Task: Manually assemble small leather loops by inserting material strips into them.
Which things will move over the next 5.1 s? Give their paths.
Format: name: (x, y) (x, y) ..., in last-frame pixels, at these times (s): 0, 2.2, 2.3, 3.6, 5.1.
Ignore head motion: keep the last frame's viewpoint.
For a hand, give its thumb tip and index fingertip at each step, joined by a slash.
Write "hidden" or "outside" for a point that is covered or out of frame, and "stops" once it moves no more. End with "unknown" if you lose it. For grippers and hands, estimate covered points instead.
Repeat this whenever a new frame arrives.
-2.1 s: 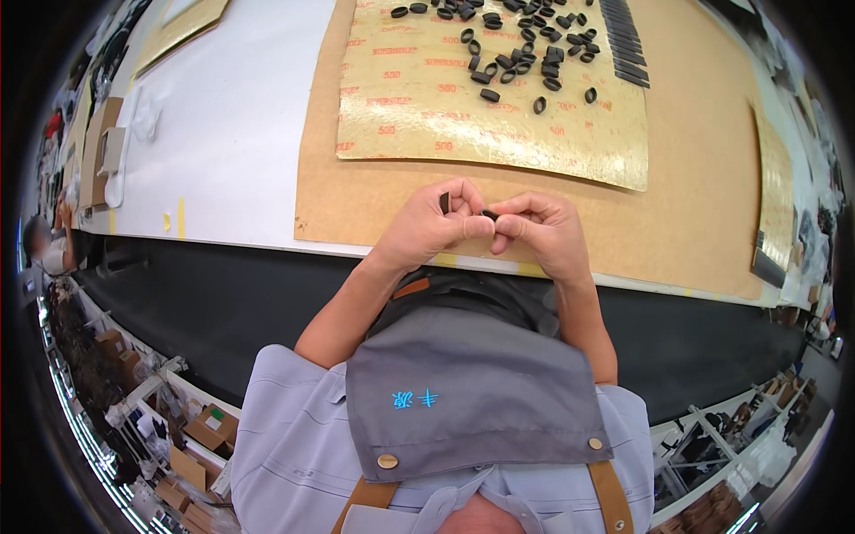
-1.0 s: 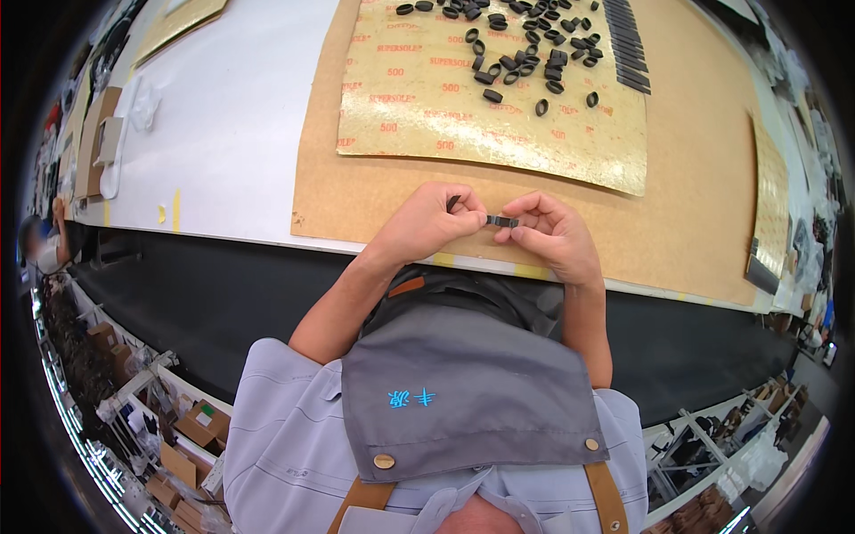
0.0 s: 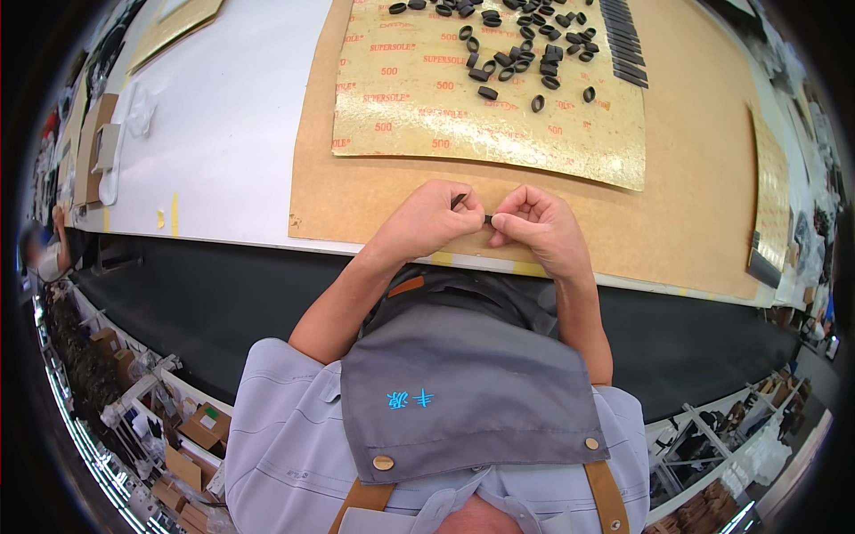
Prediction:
black leather loop strip: (489, 219) (579, 77) stops
black leather loop strip: hidden (486, 178) (484, 184) (502, 219) (495, 223)
black leather loop strip: (457, 200) (442, 184) (442, 184) (459, 204) (469, 204)
left hand: (480, 218)/(475, 224) (464, 180)/(491, 182) (461, 179)/(488, 183) (486, 218)/(480, 224) (482, 222)/(477, 227)
right hand: (499, 218)/(502, 214) (500, 193)/(497, 190) (509, 191)/(506, 187) (511, 222)/(504, 214) (502, 221)/(506, 213)

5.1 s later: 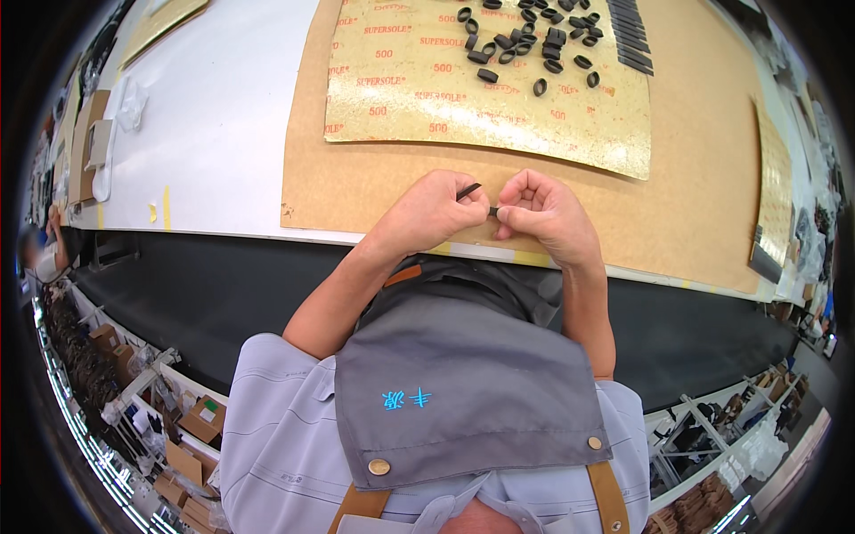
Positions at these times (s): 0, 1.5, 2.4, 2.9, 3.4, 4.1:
black leather loop strip: (468, 191) hidden (482, 178) (488, 196) (494, 213) (502, 212)
right hand: (502, 208)/(506, 201) (503, 201)/(497, 224) (506, 182)/(501, 181) (502, 207)/(499, 201) (504, 210)/(503, 209) (518, 214)/(510, 206)

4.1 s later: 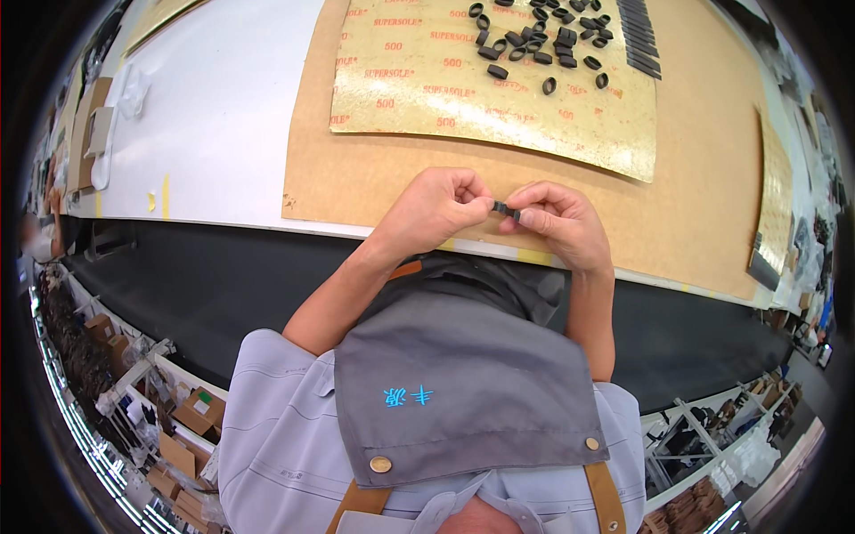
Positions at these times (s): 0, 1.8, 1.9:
right hand: (522, 212)/(515, 204) (508, 201)/(511, 224) (509, 200)/(512, 224)

